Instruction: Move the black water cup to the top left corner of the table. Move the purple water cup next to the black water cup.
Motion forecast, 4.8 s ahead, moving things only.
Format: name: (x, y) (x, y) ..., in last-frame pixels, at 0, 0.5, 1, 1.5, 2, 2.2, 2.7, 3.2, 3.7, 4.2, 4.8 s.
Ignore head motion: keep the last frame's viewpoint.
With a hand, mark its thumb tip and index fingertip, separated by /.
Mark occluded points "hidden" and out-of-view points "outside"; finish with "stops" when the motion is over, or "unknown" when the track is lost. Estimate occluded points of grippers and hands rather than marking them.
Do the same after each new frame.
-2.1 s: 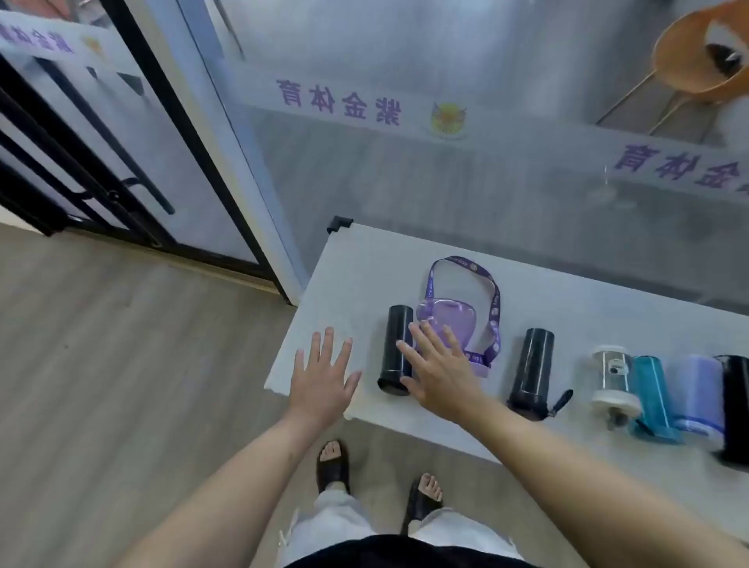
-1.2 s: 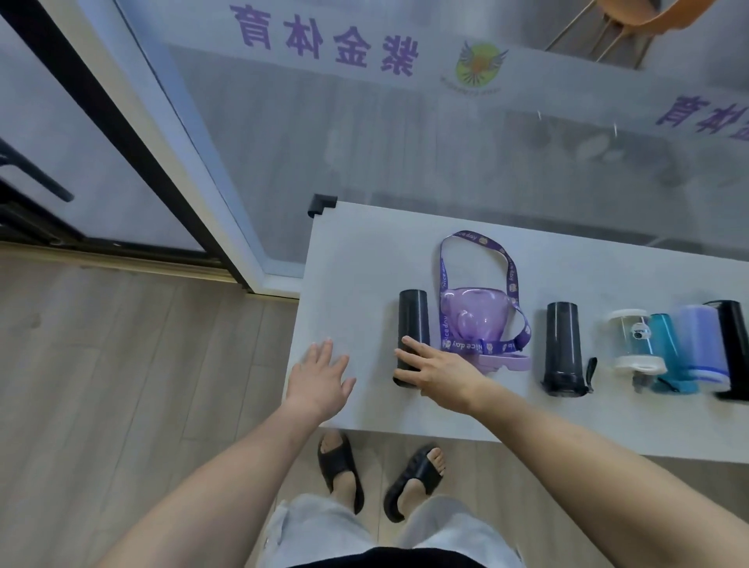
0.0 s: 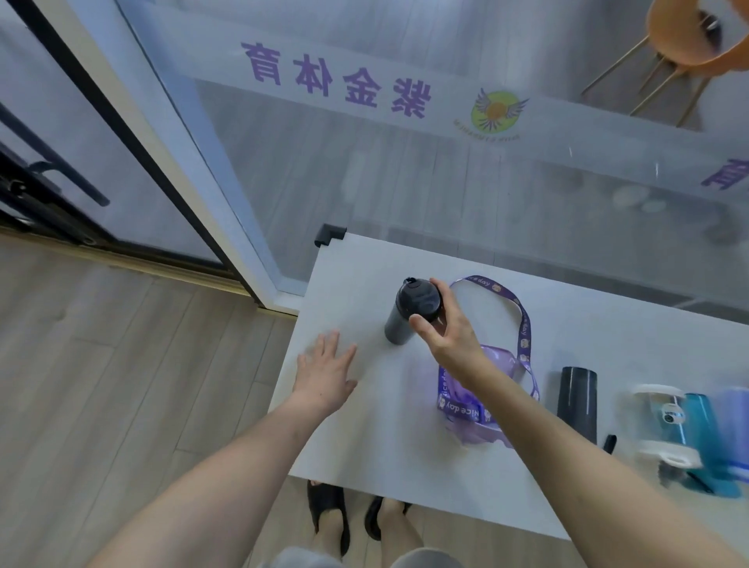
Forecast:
black water cup: (410, 310) (415, 311) (406, 242) (404, 238) stops
purple water cup with lanyard: (474, 396) (474, 396) (474, 396) (474, 396) (474, 396) (474, 396) (474, 396) (485, 385) (506, 351) (498, 345) (497, 343)
left hand: (353, 378)/(351, 341) (359, 380)/(354, 324) (361, 374)/(362, 312) (360, 374)/(363, 312) (360, 373)/(363, 312) (360, 372)/(363, 312) (383, 382)/(386, 341) (401, 405)/(406, 353) (411, 413)/(409, 353) (406, 415)/(409, 351) (413, 409)/(410, 352)
right hand: (412, 319)/(426, 286) (399, 322)/(430, 284) (397, 248)/(418, 216) (395, 245)/(414, 211) (394, 240)/(413, 206) (394, 249)/(431, 207) (477, 394)/(479, 367) (500, 437)/(501, 418) (533, 306)/(527, 316) (523, 296)/(523, 289) (499, 358)/(507, 311)

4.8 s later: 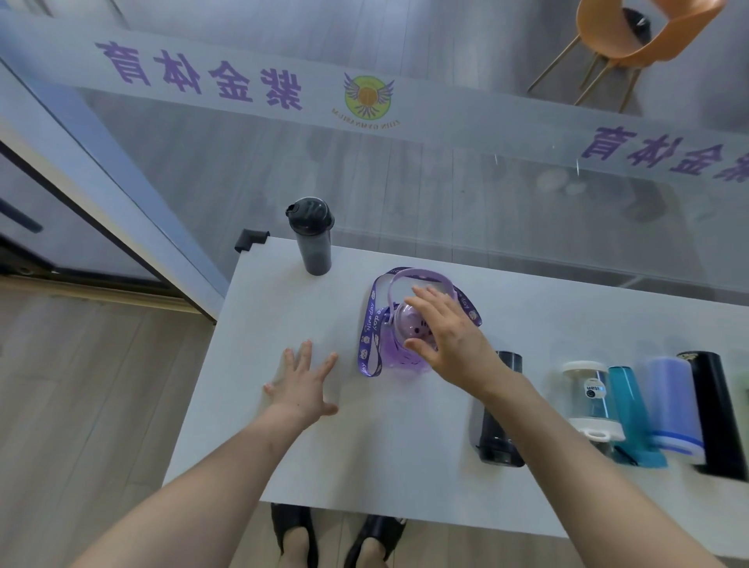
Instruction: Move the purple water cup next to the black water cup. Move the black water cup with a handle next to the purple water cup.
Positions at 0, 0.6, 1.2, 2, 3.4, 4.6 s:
purple water cup with lanyard: (407, 333) (397, 289) (390, 266) (392, 264) (399, 263) (399, 263)
black water cup with strap handle: (500, 419) (500, 419) (500, 419) (500, 419) (590, 420) (667, 348)
left hand: (337, 410)/(334, 351) (340, 406)/(339, 340) (341, 406)/(338, 341) (338, 405)/(339, 342) (438, 430)/(436, 376) (452, 396)/(448, 345)
right hand: (406, 346)/(411, 298) (407, 314)/(402, 257) (401, 287)/(394, 232) (396, 286)/(395, 228) (510, 445)/(495, 401) (566, 309)/(562, 296)

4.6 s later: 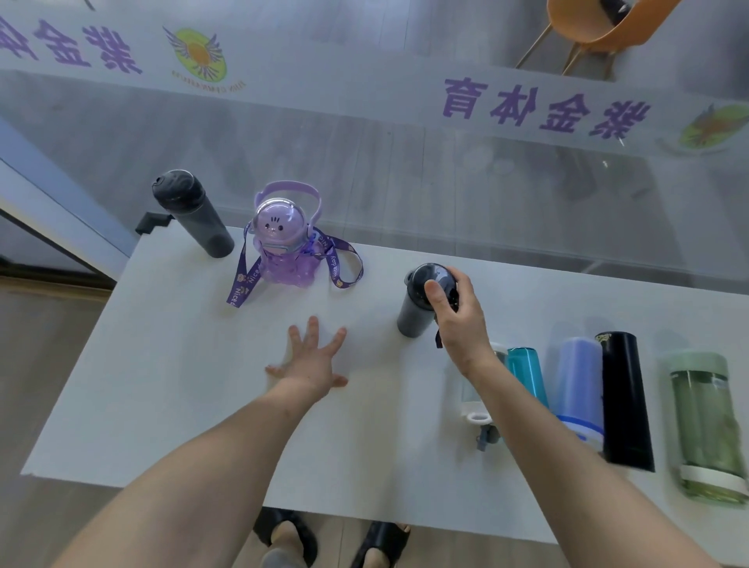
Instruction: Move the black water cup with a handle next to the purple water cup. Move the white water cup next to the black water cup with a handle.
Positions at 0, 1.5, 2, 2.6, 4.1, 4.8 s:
black water cup with strap handle: (424, 299) (393, 243) (393, 240) stops
white water cup: (481, 402) (481, 402) (481, 402) (481, 402) (481, 402) (490, 365)
left hand: (344, 380)/(345, 327) (344, 380)/(345, 327) (344, 380)/(345, 327) (344, 380)/(345, 327) (350, 378)/(350, 331) (414, 418)/(418, 361)
right hand: (430, 280)/(438, 269) (397, 219)/(400, 215) (396, 214)/(397, 211) (394, 210)/(399, 206) (487, 325)/(482, 311) (494, 363)/(486, 350)

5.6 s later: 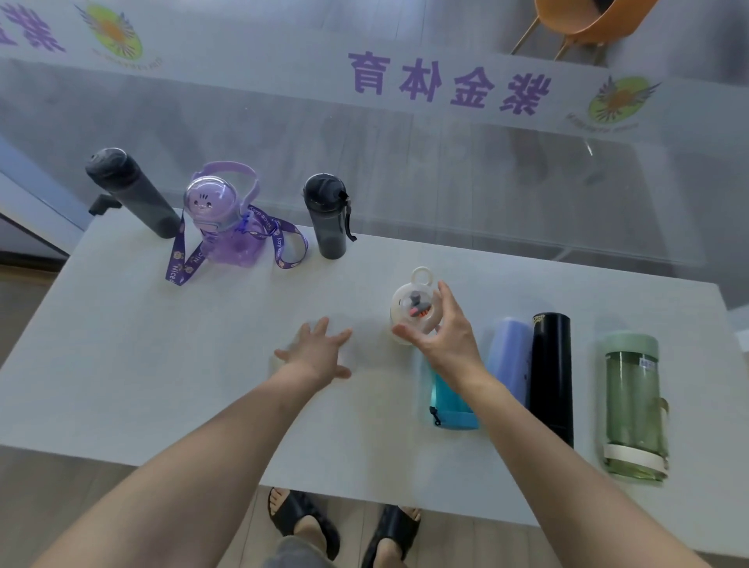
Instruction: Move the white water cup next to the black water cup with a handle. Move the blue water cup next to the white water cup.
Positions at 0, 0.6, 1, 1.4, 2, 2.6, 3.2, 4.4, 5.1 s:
white water cup: (414, 309) (410, 262) (402, 241) stops
teal blue water cup: (451, 398) (451, 398) (451, 398) (451, 398) (451, 398) (451, 398) (446, 360) (475, 297) (491, 247)
left hand: (349, 374)/(353, 327) (352, 373)/(351, 312) (353, 372)/(351, 311) (353, 371)/(351, 311) (352, 373)/(350, 312) (351, 372)/(350, 311) (349, 370)/(352, 323) (421, 371)/(411, 307) (420, 372)/(412, 308)
right hand: (393, 325)/(436, 287) (391, 274)/(426, 247) (384, 252)/(413, 227) (384, 248)/(412, 223) (385, 246)/(410, 222) (423, 281)/(431, 258) (436, 406)/(427, 377) (462, 319)/(484, 272) (487, 268)/(496, 220)

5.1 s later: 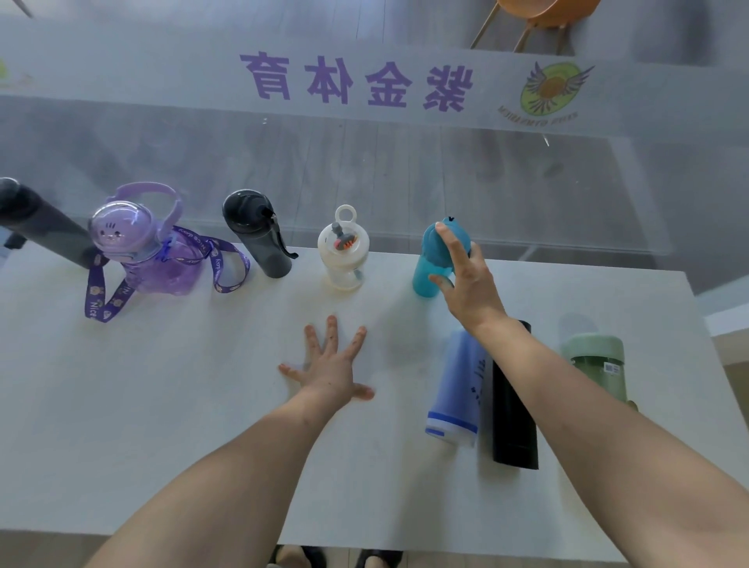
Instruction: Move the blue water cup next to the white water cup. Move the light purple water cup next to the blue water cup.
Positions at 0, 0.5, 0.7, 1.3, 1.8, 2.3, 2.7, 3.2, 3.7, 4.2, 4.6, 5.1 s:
light purple water cup: (458, 386) (458, 386) (458, 386) (458, 386) (458, 386) (458, 386) (445, 371) (479, 325) (541, 275) (548, 265) (537, 257) (537, 256)
left hand: (374, 395)/(363, 326) (375, 395)/(363, 325) (374, 395)/(363, 325) (374, 395)/(363, 325) (373, 395)/(363, 326) (367, 394)/(363, 332) (350, 392)/(359, 343) (393, 397)/(387, 349) (429, 393)/(416, 345) (455, 394)/(452, 332) stops
right hand: (436, 279)/(440, 227) (430, 279)/(431, 228) (428, 276)/(430, 226) (429, 278)/(430, 228) (452, 291)/(474, 240) (470, 452)/(428, 397) (443, 421)/(426, 359) (474, 337)/(488, 289) (503, 297)/(548, 245) (517, 283)/(550, 243) (510, 279)/(540, 234) (513, 275)/(546, 234)

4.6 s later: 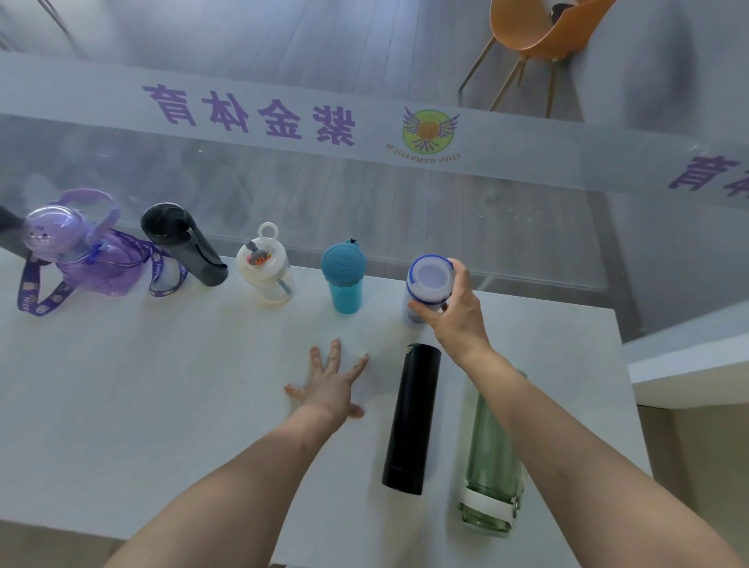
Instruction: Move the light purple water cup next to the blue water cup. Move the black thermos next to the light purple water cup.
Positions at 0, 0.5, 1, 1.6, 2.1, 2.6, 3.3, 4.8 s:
black thermos: (412, 418) (412, 418) (412, 418) (412, 418) (412, 418) (407, 404) (530, 316) (524, 298)
left hand: (359, 412)/(365, 352) (360, 412)/(365, 353) (359, 412)/(364, 352) (359, 412)/(365, 352) (347, 431)/(350, 380) (347, 432)/(348, 384) (421, 412)/(423, 368) (431, 435)/(443, 376)
right hand: (409, 305)/(443, 264) (414, 301)/(449, 264) (416, 302)/(451, 265) (414, 306)/(468, 262) (434, 420)/(396, 406) (421, 426)/(397, 388) (503, 330)/(538, 311) (505, 317)/(532, 292)

